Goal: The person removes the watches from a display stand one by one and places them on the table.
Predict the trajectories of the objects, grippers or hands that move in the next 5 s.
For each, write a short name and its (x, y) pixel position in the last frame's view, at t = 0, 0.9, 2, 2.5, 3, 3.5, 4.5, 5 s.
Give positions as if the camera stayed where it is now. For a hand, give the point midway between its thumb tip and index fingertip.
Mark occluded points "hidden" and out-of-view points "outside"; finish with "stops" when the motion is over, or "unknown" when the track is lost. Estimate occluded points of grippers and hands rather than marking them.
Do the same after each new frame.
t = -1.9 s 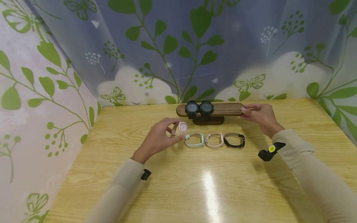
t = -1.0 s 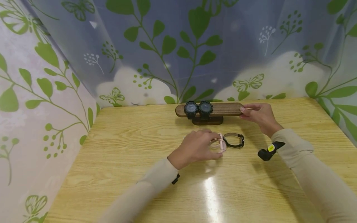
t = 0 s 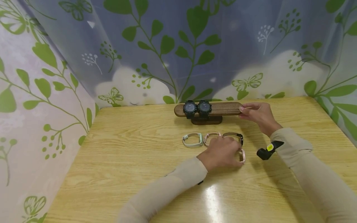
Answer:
chunky black sports watch: (190, 109) (190, 109) (190, 109) (190, 109) (189, 108) (183, 109) (173, 111) (169, 118)
left hand: (237, 157) (238, 153) (192, 111) (190, 110) (191, 110) (185, 110) (176, 113) (172, 119)

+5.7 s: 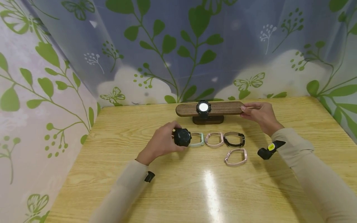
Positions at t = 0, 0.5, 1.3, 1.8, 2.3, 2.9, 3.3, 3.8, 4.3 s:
chunky black sports watch: (182, 137) (197, 152) (215, 157) stops
left hand: (184, 138) (198, 150) (214, 155) (216, 154) (208, 141) (190, 114) (196, 111) (203, 110) (199, 110)

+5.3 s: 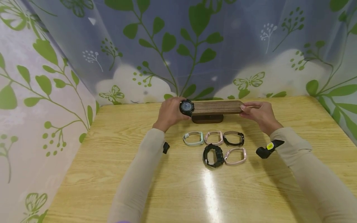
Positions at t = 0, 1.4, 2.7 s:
chunky black sports watch: (187, 107) (169, 123) (194, 156)
left hand: (188, 110) (172, 124) (193, 153)

